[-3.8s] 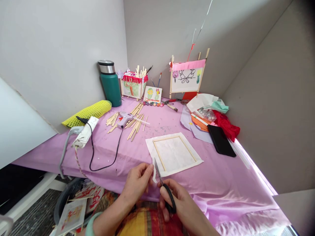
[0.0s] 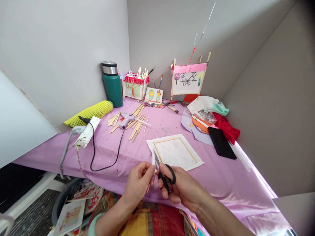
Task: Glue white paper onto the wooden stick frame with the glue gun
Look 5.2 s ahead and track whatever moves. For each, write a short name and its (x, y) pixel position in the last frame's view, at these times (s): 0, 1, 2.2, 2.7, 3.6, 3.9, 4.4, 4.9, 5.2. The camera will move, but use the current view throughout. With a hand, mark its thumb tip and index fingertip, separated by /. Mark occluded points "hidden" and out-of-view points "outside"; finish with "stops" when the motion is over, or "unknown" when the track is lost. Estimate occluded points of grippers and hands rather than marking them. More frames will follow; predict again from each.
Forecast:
black-handled scissors: (161, 172) (160, 170) (158, 164) (157, 163) (157, 158) (157, 159) (156, 156) (156, 155) (150, 157)
thin white paper strip: (154, 161) (153, 161) (152, 161) (152, 161) (153, 163) (152, 163) (153, 164) (152, 164) (148, 156)
right hand: (159, 161)/(156, 174) (154, 162)/(158, 175) (151, 157)/(154, 169) (150, 157)/(156, 169) (149, 151)/(155, 164) (148, 152)/(155, 164) (148, 150)/(152, 162) (147, 150)/(153, 160) (140, 162)/(145, 158)

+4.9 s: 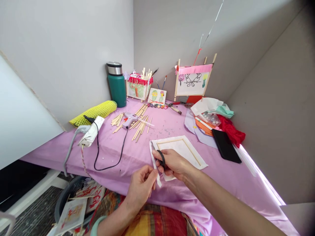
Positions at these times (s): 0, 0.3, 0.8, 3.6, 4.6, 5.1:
black-handled scissors: (159, 156) (153, 158) (217, 165) (229, 172) stops
thin white paper strip: (155, 165) (151, 156) (154, 128) (155, 114) stops
left hand: (159, 168)/(155, 180) (159, 169)/(157, 178) (156, 122)/(153, 131) unknown
right hand: (150, 151)/(156, 161) (145, 163)/(149, 159) (218, 171)/(217, 162) unknown

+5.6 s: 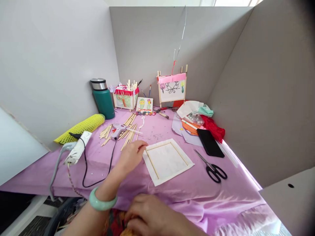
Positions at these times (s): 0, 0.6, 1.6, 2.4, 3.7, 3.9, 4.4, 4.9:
white paper with wooden stick frame: (167, 161) (169, 161) (169, 161) (165, 161) (160, 154) stops
left hand: (146, 148)/(150, 148) (143, 150)/(146, 150) (143, 149)/(146, 149) (147, 145)/(148, 145) (142, 146)/(141, 147) (148, 163)/(149, 166) (135, 149)/(137, 148) (118, 131)/(115, 130)

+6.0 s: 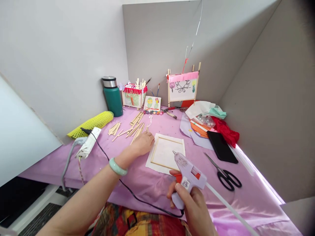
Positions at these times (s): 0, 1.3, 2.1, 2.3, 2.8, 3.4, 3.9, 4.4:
lilac hot glue gun: (188, 174) (168, 172) (165, 170) (165, 170) (164, 171) (165, 171) (169, 173) (176, 176)
left hand: (153, 140)/(154, 141) (148, 162)/(151, 159) (148, 162)/(152, 158) stops
right hand: (176, 180)/(169, 175) (165, 171)/(161, 182) (161, 169)/(159, 183) (160, 169)/(159, 183) (160, 170)/(159, 183) (161, 171)/(160, 185) (163, 173)/(163, 186) (169, 176)/(168, 191)

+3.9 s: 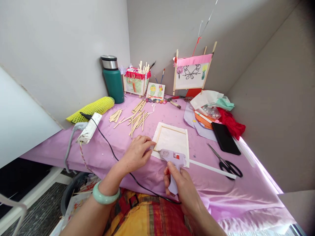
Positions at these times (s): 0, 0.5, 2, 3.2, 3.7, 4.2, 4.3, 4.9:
lilac hot glue gun: (174, 161) (181, 164) (205, 176) (206, 177) (153, 109) (135, 111) (133, 111) (133, 111)
left hand: (151, 150)/(157, 145) (151, 150)/(157, 145) (149, 147)/(155, 142) (151, 145)/(156, 143) (155, 124)/(155, 126) unknown
right hand: (168, 160)/(166, 173) (174, 163)/(171, 177) (196, 175)/(189, 189) (198, 174)/(187, 182) (160, 120)/(150, 126) (198, 166)/(195, 164) (195, 170)/(192, 167) (192, 168)/(187, 167)

